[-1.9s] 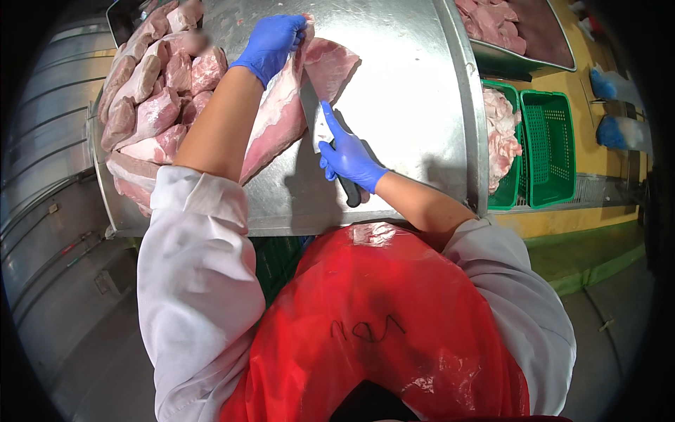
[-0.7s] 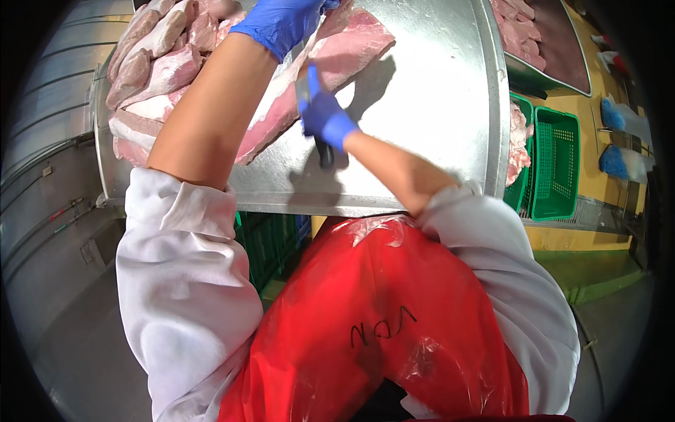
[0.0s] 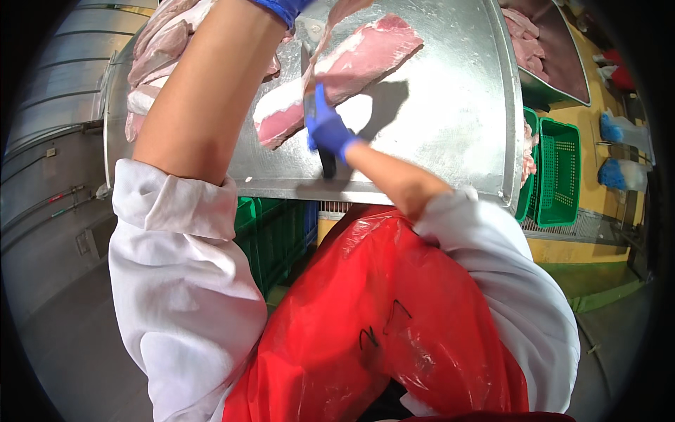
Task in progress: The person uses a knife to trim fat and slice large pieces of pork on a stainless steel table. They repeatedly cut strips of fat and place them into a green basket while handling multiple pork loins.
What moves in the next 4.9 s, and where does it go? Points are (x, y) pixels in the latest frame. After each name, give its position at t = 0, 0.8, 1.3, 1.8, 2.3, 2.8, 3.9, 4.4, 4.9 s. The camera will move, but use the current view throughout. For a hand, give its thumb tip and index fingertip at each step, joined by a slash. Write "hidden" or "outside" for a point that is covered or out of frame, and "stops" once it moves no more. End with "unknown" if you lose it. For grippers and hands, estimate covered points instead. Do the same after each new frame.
black-handled knife: (314, 111) (275, 124) (255, 170) (315, 163) (496, 163) (442, 149) (401, 117) (490, 106) (467, 134)
long pork fat strip: (325, 37) hidden hidden outside (386, 106) (373, 128) (362, 145) (319, 143) (333, 71)
flat pink pork scrap: hidden hidden hidden hidden hidden hidden (398, 82) (490, 81) (453, 102)
right hand: (308, 118)/(323, 87) (270, 136)/(280, 105) (261, 191)/(260, 153) (335, 177)/(317, 144) (500, 175)/(496, 159) (458, 183)/(456, 157) (417, 140)/(411, 117) (498, 125)/(500, 105) (475, 157)/(473, 136)

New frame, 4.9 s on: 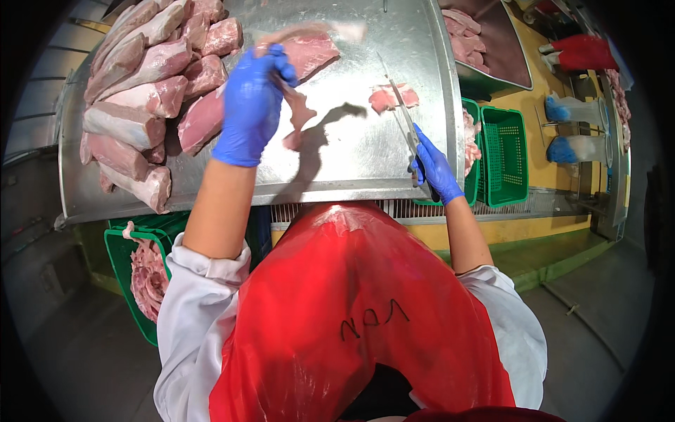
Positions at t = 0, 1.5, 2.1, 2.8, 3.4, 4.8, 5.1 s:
black-handled knife: (408, 127) (367, 126) (382, 135) (498, 207) (430, 121) (359, 25) (304, 81)
lean pink pork loin: (280, 72) (280, 72) (280, 72) (280, 72) (280, 72) (305, 101) (302, 99)
long pork fat strip: (280, 74) (316, 132) (393, 72) hidden hidden hidden hidden
flat pink pork scrap: (393, 98) (393, 98) (393, 98) (406, 99) (86, 279) hidden hidden
dark red pork scrap: hidden (363, 81) (363, 81) (365, 90) (103, 268) hidden hidden
left hand: (269, 52)/(284, 50) (318, 140)/(315, 143) (379, 83)/(394, 83) (389, 109)/(382, 87) (97, 267)/(92, 259) (262, 112)/(260, 115) (254, 124)/(254, 128)
right hand: (417, 147)/(414, 128) (387, 147)/(382, 128) (400, 155)/(391, 135) (490, 234)/(494, 220) (434, 151)/(434, 146) (359, 37)/(368, 28) (303, 90)/(305, 87)

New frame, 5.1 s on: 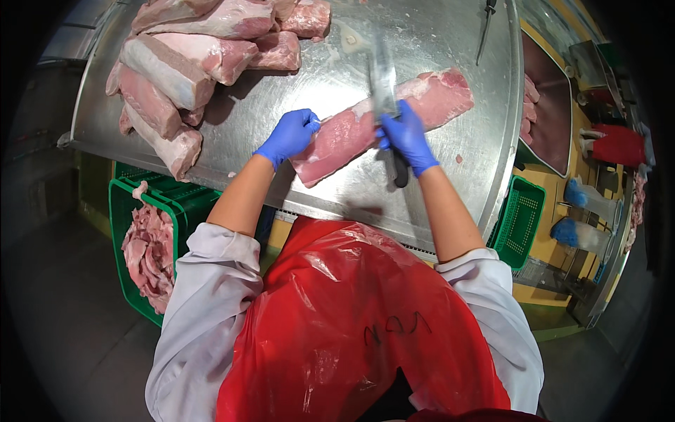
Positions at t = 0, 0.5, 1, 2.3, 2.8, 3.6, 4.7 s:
black-handled knife: (386, 105) (364, 169) (345, 174) (402, 178) (324, 179) (443, 137) (442, 86)
small pork trimming: hidden (323, 131) (298, 130) (305, 171) (307, 164) (130, 250) hidden
left hand: (316, 126)/(314, 129) (314, 126)/(313, 127) (291, 122)/(296, 123) (317, 171)/(299, 169) (308, 156)/(305, 161) (130, 256)/(132, 262) (421, 78)/(415, 76)
right hand: (381, 115)/(383, 112) (379, 186)/(369, 151) (356, 187)/(344, 151) (423, 214)/(416, 175) (336, 198)/(333, 162) (438, 152)/(453, 123) (449, 99)/(446, 73)

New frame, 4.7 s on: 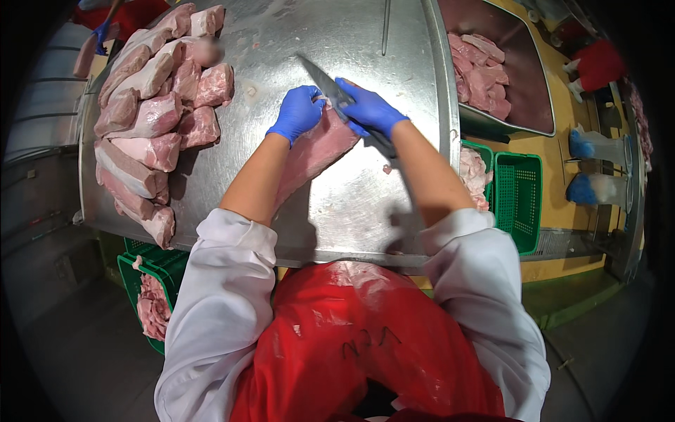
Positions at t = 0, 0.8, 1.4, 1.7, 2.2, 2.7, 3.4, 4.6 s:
black-handled knife: (340, 100) (338, 139) (317, 151) (314, 188) (288, 165) (275, 222) (364, 89) (286, 131)
lean pink pork loin: (314, 148) (314, 148) (314, 148) (314, 148) (314, 148) (314, 148) (314, 148) (360, 166)
thin fatty pork strip: (322, 102) (302, 104) (291, 108) (270, 115) (246, 131) (160, 169) hidden hidden
left hand: (321, 101)/(317, 100) (307, 75)/(306, 77) (293, 72)/(297, 75) (261, 67)/(266, 74) (226, 85)/(237, 85) (98, 174)/(105, 154) (168, 250)/(160, 241) (276, 157)/(273, 159)
right hand: (348, 111)/(343, 82) (348, 149)/(333, 117) (321, 165)/(320, 131) (320, 196)/(314, 160) (291, 182)/(293, 147) (283, 227)/(272, 196) (355, 100)/(378, 72) (298, 152)/(291, 113)

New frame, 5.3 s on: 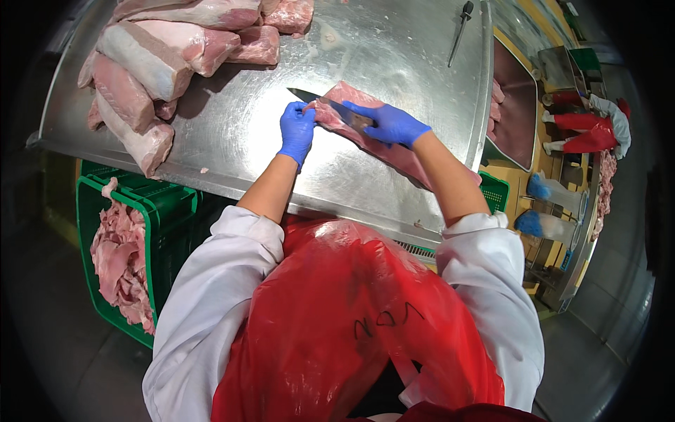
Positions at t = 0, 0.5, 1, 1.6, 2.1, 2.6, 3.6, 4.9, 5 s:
black-handled knife: (348, 114) (355, 156) (443, 166) (445, 154) (393, 196) (436, 236) (471, 210) (438, 186) (437, 186)
lean pink pork loin: (397, 150) (397, 150) (397, 150) (414, 150) (404, 155) (435, 151) hidden hidden hidden
tapered pork sliver: (320, 113) (296, 119) (94, 284) hidden hidden hidden hidden hidden hidden
fat-covered pork loin: hidden hidden hidden hidden hidden hidden hidden (313, 99) (330, 116)
left hand: (312, 109)/(308, 108) (274, 111)/(270, 110) (91, 284)/(88, 287) (373, 149)/(374, 121) (370, 146)/(372, 127) (436, 84)/(439, 80) (479, 11)/outside (310, 115)/(301, 80) (333, 135)/(318, 94)
right hand: (372, 135)/(349, 109) (377, 183)/(363, 153) (427, 182)/(435, 176) (432, 170)/(446, 160) (389, 221)/(405, 189) (417, 268)/(442, 247) (455, 230)/(479, 216) (428, 218)/(448, 194) (429, 216)/(450, 193)

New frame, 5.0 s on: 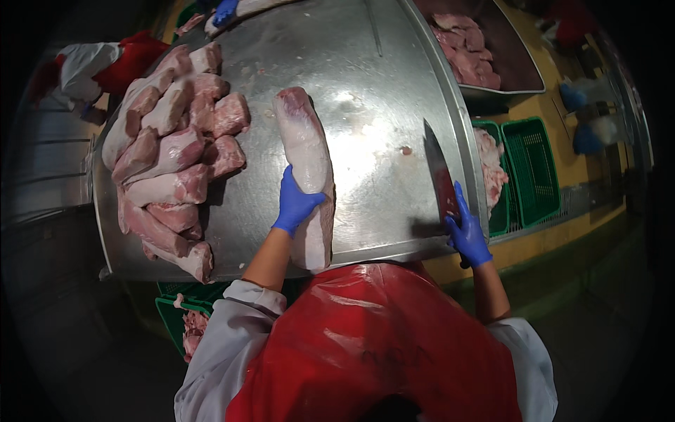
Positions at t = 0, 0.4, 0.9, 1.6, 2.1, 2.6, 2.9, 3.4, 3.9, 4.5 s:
black-handled knife: (443, 185) (362, 124) (328, 119) (337, 162) (326, 120) (331, 171) (343, 251) (378, 204) (321, 231) (447, 237)
fat-covered pork loin: (310, 177) (309, 170) (310, 169) (292, 160) (300, 139) (296, 144) (293, 145) (275, 143) (273, 144) (266, 141)
curved pork trimming: hidden hidden hidden (311, 116) (348, 90) stops
left hand: (320, 193)/(291, 164) (313, 119)/(293, 90) (308, 118)/(286, 92) (281, 92)/(261, 77) (302, 161)/(286, 134) (302, 156)/(283, 131) (298, 150)/(280, 126) (282, 155)/(264, 134) (276, 154)/(255, 140) (324, 171)/(292, 157)
right hand: (449, 220)/(460, 185) (367, 138)/(369, 110) (332, 125)/(333, 98) (355, 187)/(350, 153) (333, 135)/(328, 107) (338, 182)/(334, 153) (356, 269)/(351, 235) (382, 241)/(389, 203) (325, 235)/(322, 203) (450, 269)/(459, 229)

